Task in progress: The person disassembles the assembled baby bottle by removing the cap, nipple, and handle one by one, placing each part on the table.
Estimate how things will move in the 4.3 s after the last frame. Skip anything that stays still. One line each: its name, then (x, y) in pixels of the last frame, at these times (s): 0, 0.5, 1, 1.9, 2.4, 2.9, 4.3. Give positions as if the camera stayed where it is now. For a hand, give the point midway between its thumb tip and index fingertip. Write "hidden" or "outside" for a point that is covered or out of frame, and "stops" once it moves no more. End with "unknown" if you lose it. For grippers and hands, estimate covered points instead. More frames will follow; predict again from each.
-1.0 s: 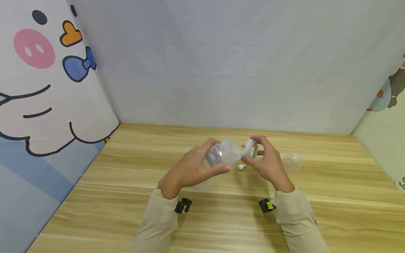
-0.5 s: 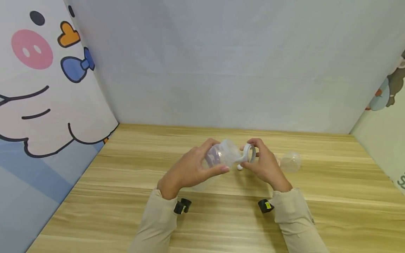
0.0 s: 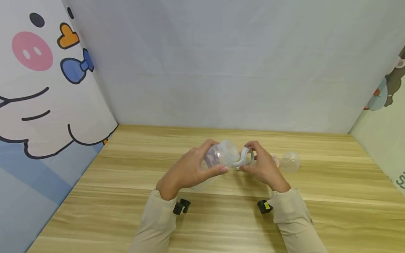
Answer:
clear plastic baby bottle: (220, 156) (220, 156) (220, 156) (218, 158) (220, 155) (218, 152) (217, 146)
grey-white bottle handle ring: (244, 158) (245, 159) (244, 162) (242, 167) (242, 165) (243, 164) (248, 167)
left hand: (221, 157) (221, 157) (221, 157) (220, 158) (222, 156) (218, 150) (218, 137)
right hand: (238, 155) (238, 156) (239, 158) (238, 163) (238, 160) (243, 152) (267, 135)

